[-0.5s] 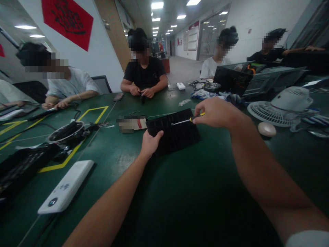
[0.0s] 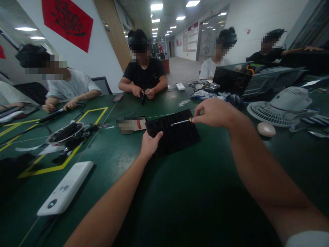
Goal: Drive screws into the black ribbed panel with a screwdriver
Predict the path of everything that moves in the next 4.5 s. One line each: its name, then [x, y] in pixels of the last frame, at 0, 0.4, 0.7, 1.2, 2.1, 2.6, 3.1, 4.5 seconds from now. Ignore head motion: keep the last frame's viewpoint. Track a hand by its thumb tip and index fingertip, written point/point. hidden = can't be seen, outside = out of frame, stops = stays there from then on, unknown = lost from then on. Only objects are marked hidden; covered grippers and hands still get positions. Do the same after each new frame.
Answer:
right hand: [193, 119]/[196, 120] [191, 120]/[196, 121] [191, 122]/[197, 122] [197, 118]/[196, 114] [196, 118]/[189, 114] [196, 115]/[189, 114] [197, 118]/[192, 116] [194, 120]/[195, 120]

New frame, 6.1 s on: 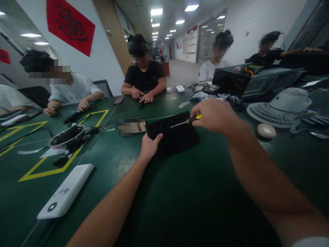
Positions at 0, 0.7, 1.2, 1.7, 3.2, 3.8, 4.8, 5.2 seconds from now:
right hand: [195, 122]/[192, 118] [190, 125]/[190, 123] [200, 128]/[197, 123] [198, 124]/[194, 121] [195, 124]/[193, 123] [195, 123]/[194, 124] [195, 123]/[193, 123] [191, 123]/[196, 127]

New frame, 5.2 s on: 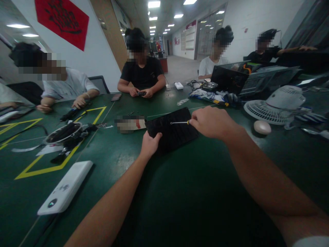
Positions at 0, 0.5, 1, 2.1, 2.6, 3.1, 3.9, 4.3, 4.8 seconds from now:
right hand: [190, 120]/[194, 123] [201, 120]/[197, 118] [199, 122]/[194, 119] [201, 119]/[194, 116] [202, 116]/[194, 117] [201, 114]/[193, 117] [200, 120]/[193, 118] [197, 121]/[194, 119] [192, 120]/[196, 122]

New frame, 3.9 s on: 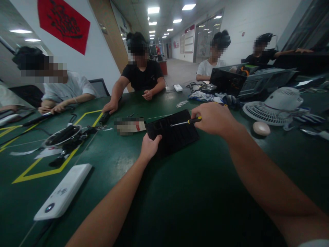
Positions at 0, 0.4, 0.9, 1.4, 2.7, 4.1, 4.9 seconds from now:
right hand: [199, 121]/[192, 120] [196, 122]/[193, 121] [192, 122]/[195, 124] [197, 121]/[195, 121] [194, 122]/[191, 120] stops

